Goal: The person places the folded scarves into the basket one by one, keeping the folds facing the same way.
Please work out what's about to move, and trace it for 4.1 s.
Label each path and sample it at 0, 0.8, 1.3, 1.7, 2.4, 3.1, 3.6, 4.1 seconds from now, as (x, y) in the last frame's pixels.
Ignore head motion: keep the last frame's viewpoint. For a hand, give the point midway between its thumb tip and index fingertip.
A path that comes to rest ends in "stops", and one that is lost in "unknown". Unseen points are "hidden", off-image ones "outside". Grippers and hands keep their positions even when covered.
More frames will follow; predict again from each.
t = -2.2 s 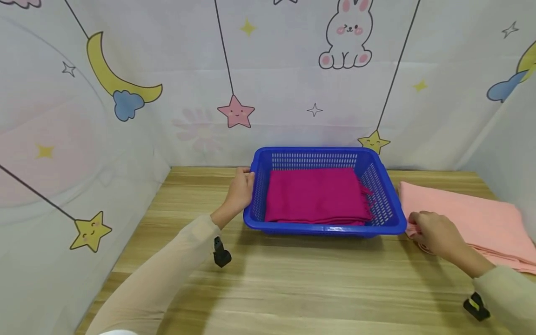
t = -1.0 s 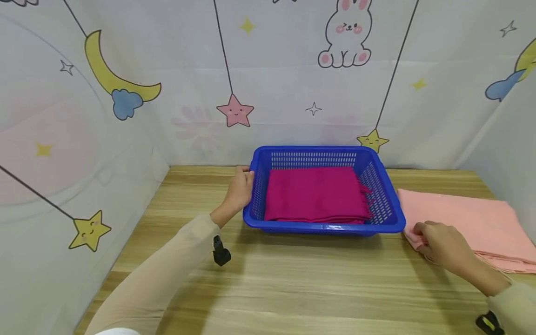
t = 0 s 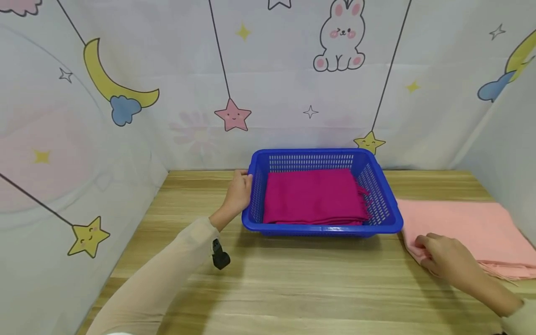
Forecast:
folded light pink scarf: (462, 233) (464, 238) (465, 241) (463, 245) (463, 254) (459, 265) (456, 272) (452, 279)
right hand: (411, 251) (412, 258) (414, 263) (414, 269) (413, 280) (412, 294) (409, 301) (404, 312)

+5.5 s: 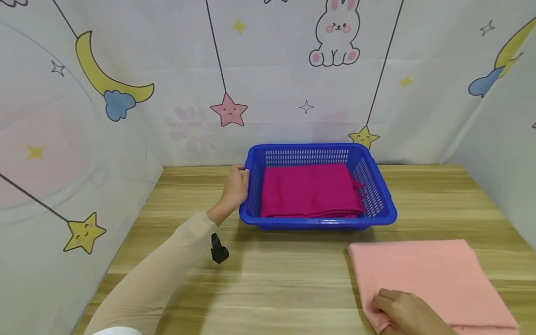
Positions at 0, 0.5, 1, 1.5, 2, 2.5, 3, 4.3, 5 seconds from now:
folded light pink scarf: (428, 282) (423, 284) (412, 286) (404, 287) (392, 288) (386, 289) (383, 290) (356, 295) (349, 297)
right hand: (372, 310) (367, 314) (355, 315) (346, 316) (335, 318) (329, 320) (325, 319) (292, 329) (285, 331)

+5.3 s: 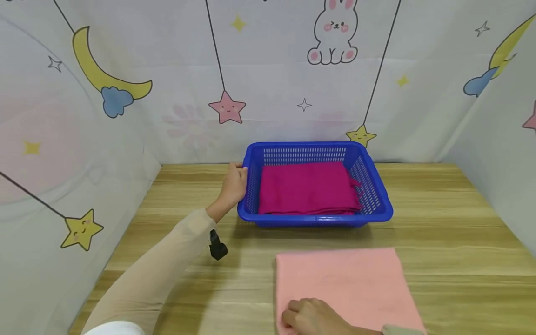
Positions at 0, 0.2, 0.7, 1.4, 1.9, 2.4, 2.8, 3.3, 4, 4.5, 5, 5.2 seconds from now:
left hand: (240, 165) (240, 165) (240, 166) (240, 166) (239, 166) (238, 168) (234, 173) (231, 187) (232, 208) (246, 231) (259, 247) (261, 254)
right hand: (280, 327) (277, 327) (270, 327) (268, 327) (271, 318) (291, 308) (315, 289) (336, 273) (372, 257) (381, 263) (383, 271) (383, 276)

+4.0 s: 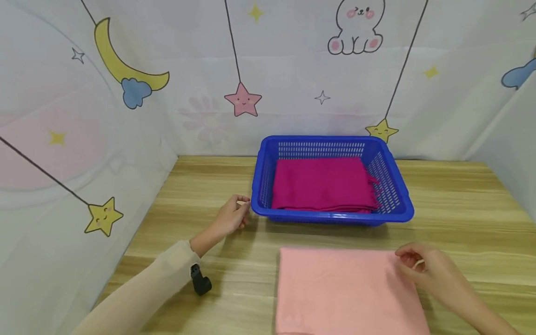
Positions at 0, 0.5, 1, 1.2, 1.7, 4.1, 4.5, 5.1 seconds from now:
folded light pink scarf: (348, 290) (348, 290) (348, 290) (348, 290) (347, 291) (352, 290) (353, 287) (347, 279)
left hand: (246, 202) (260, 225) (272, 242) (274, 249) (279, 261) (286, 269) (285, 265) (277, 256)
right hand: (389, 259) (397, 265) (399, 273) (399, 278) (399, 286) (401, 287) (406, 284) (406, 277)

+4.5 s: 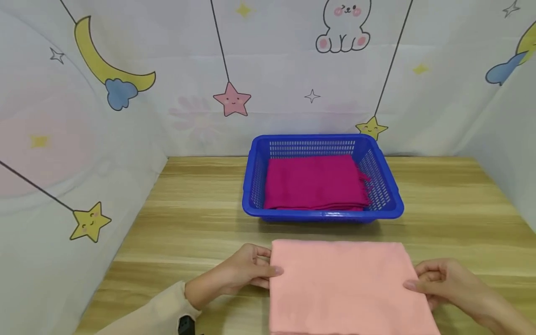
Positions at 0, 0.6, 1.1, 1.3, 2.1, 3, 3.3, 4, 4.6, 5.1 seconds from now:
folded light pink scarf: (346, 285) (340, 277) (336, 269) (335, 264) (327, 236) (329, 209) (329, 198) (326, 178) (323, 164) (321, 164)
left hand: (277, 266) (269, 256) (264, 248) (261, 244) (255, 218) (259, 194) (260, 185) (260, 165) (261, 149) (262, 149)
right hand: (397, 280) (398, 273) (398, 265) (397, 259) (387, 228) (385, 202) (384, 192) (380, 169) (372, 155) (365, 153)

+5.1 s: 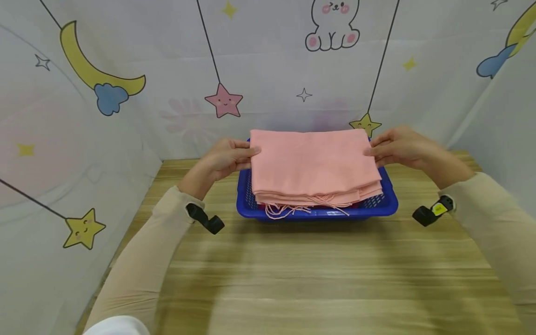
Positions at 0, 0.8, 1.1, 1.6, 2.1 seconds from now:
folded light pink scarf: (314, 163) (310, 172) (310, 174) (310, 178) (311, 179)
left hand: (255, 149) (257, 156) (258, 159) (260, 160) (259, 163)
right hand: (358, 151) (351, 160) (350, 161) (346, 163) (348, 168)

